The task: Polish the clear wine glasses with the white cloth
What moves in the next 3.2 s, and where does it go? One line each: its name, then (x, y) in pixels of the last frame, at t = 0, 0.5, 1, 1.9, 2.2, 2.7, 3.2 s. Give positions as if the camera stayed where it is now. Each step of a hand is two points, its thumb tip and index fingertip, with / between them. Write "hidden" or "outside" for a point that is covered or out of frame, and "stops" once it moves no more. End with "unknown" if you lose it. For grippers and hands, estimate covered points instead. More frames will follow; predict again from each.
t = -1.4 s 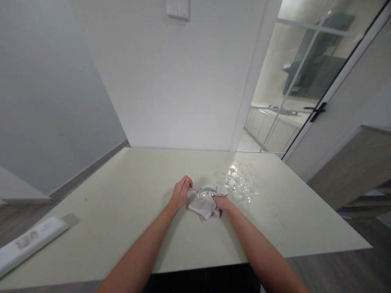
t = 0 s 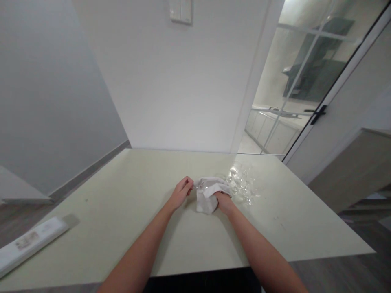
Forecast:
clear wine glass: (203, 189) (207, 189) (202, 197) (198, 193) (199, 193) (195, 185) (197, 187)
white cloth: (210, 195) (211, 194) (209, 199) (205, 203) (204, 205) (206, 190) hidden
left hand: (194, 181)/(192, 188) (197, 184)/(195, 188) (202, 193)/(200, 190) (201, 193)/(201, 182) (202, 195)/(203, 181) (194, 182)/(192, 174) (198, 187)/(193, 171)
right hand: (210, 191)/(210, 187) (213, 185)/(208, 186) (202, 200)/(199, 196) (201, 204)/(198, 200) (201, 203)/(198, 201) (209, 188)/(206, 185) unknown

